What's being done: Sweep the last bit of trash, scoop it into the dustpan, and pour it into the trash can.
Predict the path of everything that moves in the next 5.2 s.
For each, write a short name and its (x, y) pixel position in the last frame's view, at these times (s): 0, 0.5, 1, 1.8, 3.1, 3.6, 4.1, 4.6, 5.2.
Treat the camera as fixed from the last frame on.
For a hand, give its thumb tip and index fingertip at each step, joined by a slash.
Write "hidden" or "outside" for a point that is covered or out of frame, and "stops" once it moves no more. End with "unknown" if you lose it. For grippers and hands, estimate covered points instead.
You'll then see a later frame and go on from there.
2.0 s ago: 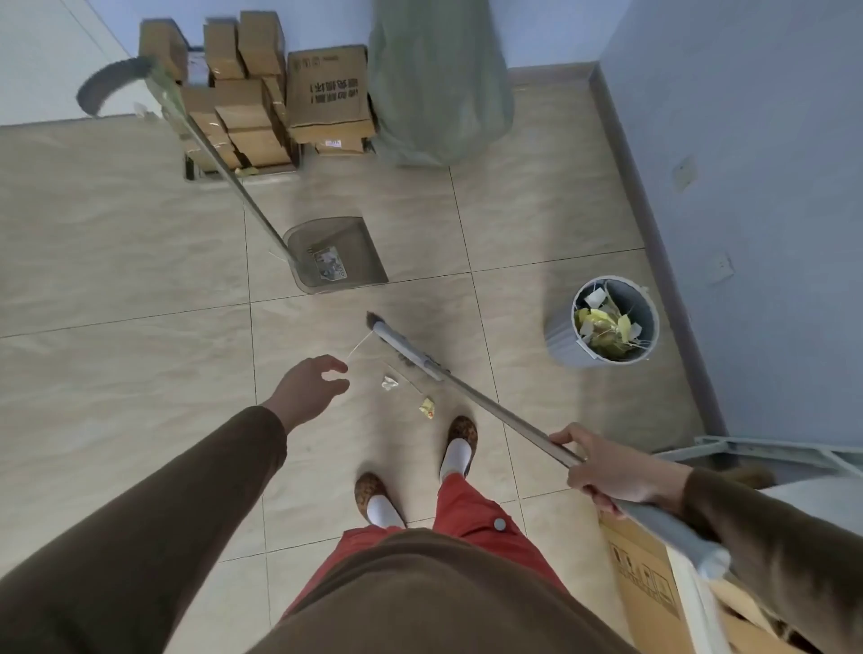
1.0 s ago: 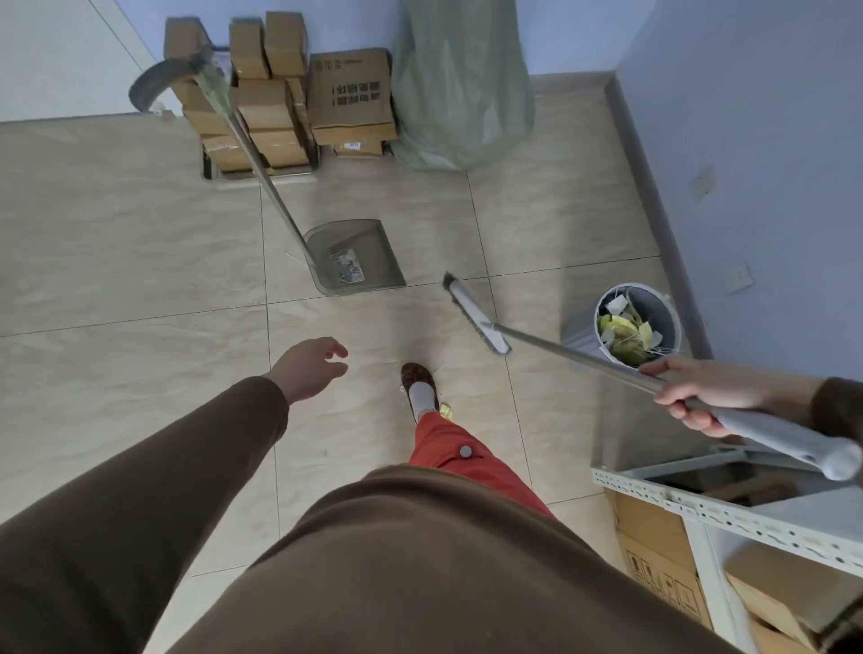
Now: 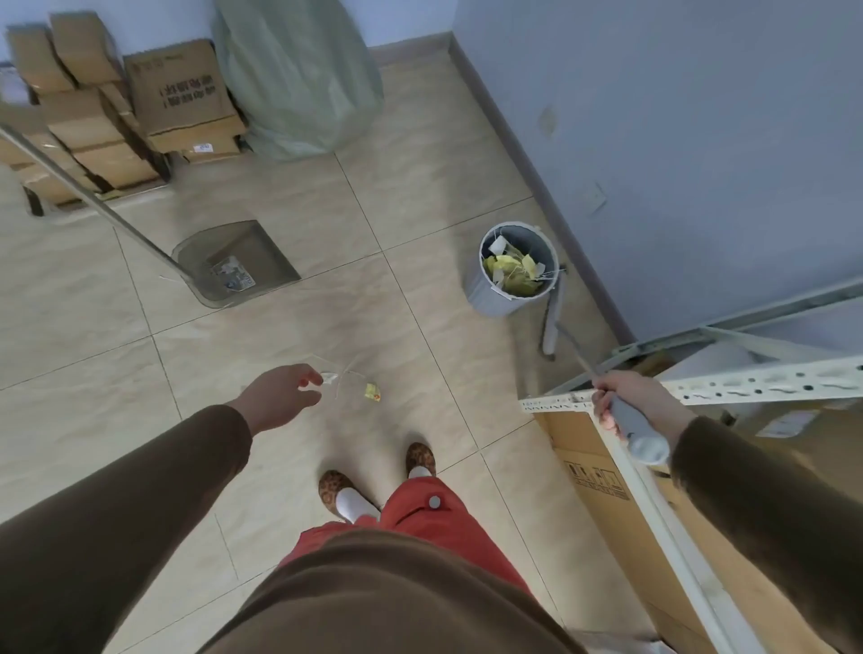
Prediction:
grey broom with metal handle: (583, 360) (584, 317) (493, 388) (330, 512) outside (193, 394) outside (18, 292) (19, 359)
left hand: (317, 394)/(319, 383) (340, 425)/(346, 413) (345, 440)/(348, 426) (164, 571)/(171, 552) outside (17, 540)/(27, 523) outside outside outside
right hand: (592, 386)/(591, 386) (588, 351)/(585, 338) (459, 424)/(464, 410) (326, 587)/(335, 545) outside (231, 378)/(235, 393) (4, 417)/outside (49, 310)/(39, 315) (60, 364)/(47, 372)

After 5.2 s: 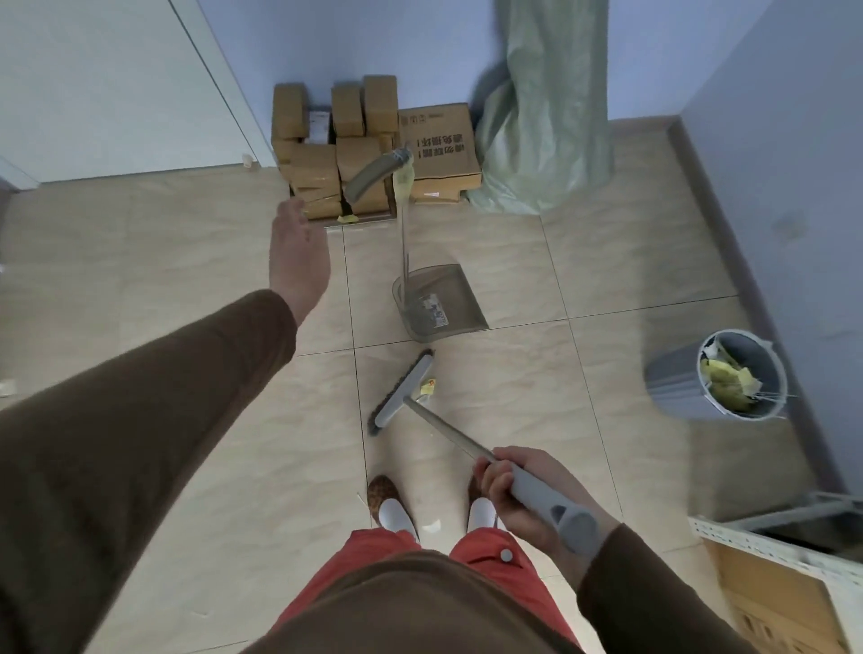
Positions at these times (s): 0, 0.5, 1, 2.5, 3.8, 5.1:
grey broom with metal handle: (456, 436) (501, 449) (582, 363) (575, 454) (629, 622) outside
long-handled dustpan: (434, 301) (434, 301) (466, 308) (456, 611) (452, 643) outside
yellow paper scrap: (427, 387) (427, 387) (427, 387) (427, 387) outside outside
white paper scrap: (422, 399) (422, 399) (422, 399) (422, 399) (450, 652) outside
left hand: (315, 227)/(304, 205) (418, 202)/(391, 200) (374, 228)/(367, 223) (356, 578)/(350, 580) (359, 644)/(348, 639) outside
right hand: (489, 451)/(480, 457) (546, 482)/(541, 491) (593, 392)/(589, 390) (612, 505)/(608, 482) outside/(693, 640) outside

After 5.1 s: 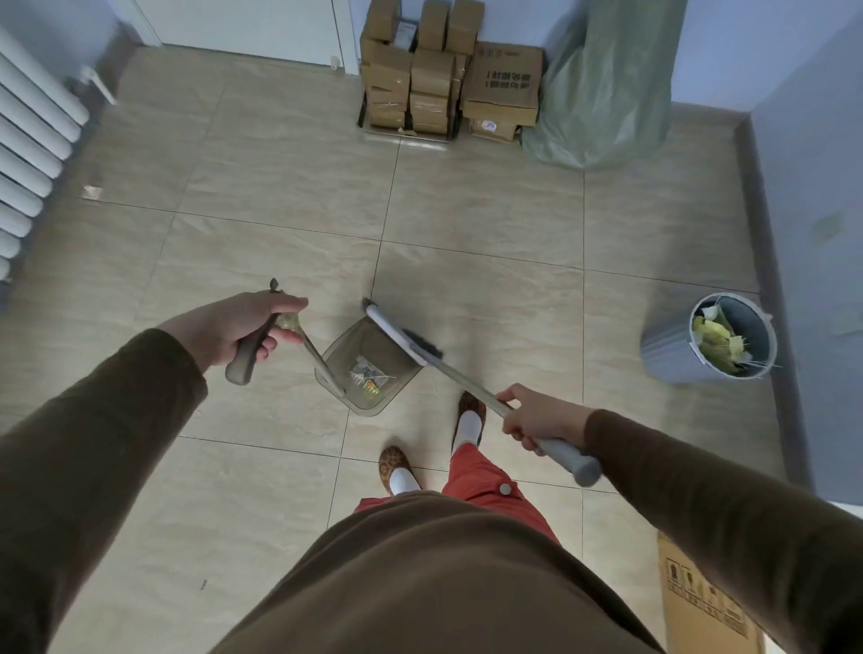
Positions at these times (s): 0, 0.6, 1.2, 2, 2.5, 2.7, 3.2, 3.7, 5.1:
grey broom with metal handle: (468, 384) (537, 379) (542, 549) (468, 498) (435, 561) (465, 561) (617, 549) (766, 551) (796, 527)
long-handled dustpan: (361, 365) (375, 433) (375, 508) (296, 552) (281, 557) (284, 568) (483, 478) outside outside
yellow paper scrap: (371, 387) (378, 460) (384, 533) (305, 589) (293, 587) (295, 603) (490, 505) outside hidden
white paper scrap: (359, 376) (368, 446) (373, 519) (288, 575) (276, 575) (278, 592) (477, 493) outside hidden
left hand: (308, 306)/(297, 316) (310, 376)/(296, 386) (326, 448)/(311, 452) (201, 508)/(196, 521) (199, 477)/(194, 492) (206, 479)/(207, 491) (428, 457)/(416, 447) (806, 415)/(776, 427) (724, 409)/(739, 403)
right hand: (511, 426)/(497, 401) (561, 431)/(555, 405) (609, 610)/(581, 566) (500, 547)/(490, 507) (502, 607)/(476, 569) (534, 623)/(513, 575) (625, 593)/(639, 599) (767, 586)/(777, 598) (797, 564)/(795, 577)

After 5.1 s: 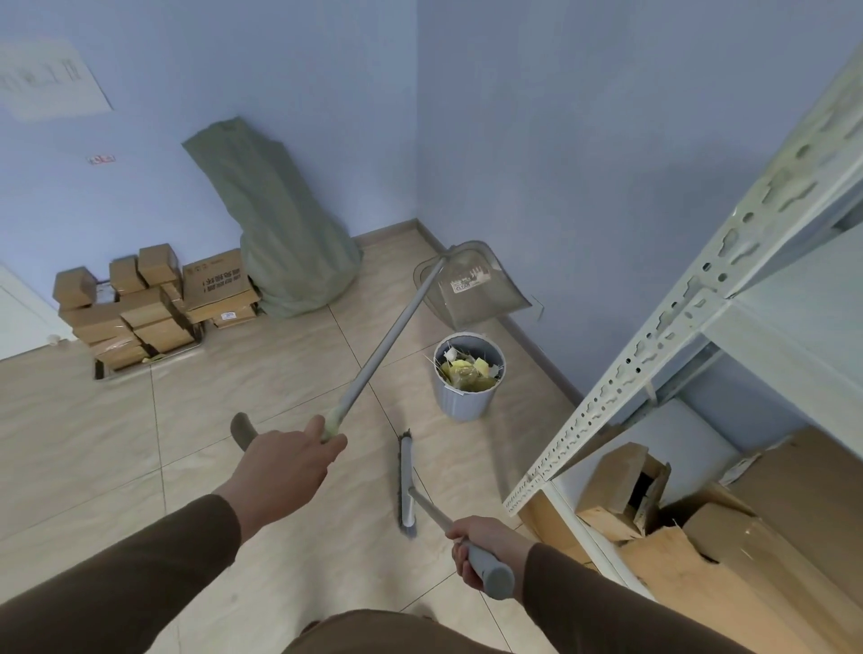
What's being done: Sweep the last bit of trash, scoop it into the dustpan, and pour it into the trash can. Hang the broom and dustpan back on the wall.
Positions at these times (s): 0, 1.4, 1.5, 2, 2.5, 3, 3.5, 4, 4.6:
grey broom with metal handle: (431, 510) (391, 150) (411, 114) outside outside outside outside stops
long-handled dustpan: (462, 285) (316, 204) (332, 189) (382, 30) outside outside outside outside outside
left hand: (311, 467)/(320, 455) (274, 106)/(278, 100) (294, 76)/(299, 69) outside outside outside outside outside outside
right hand: (448, 538)/(453, 549) (412, 51)/(394, 96) (432, 6)/(414, 51) outside outside outside outside outside outside

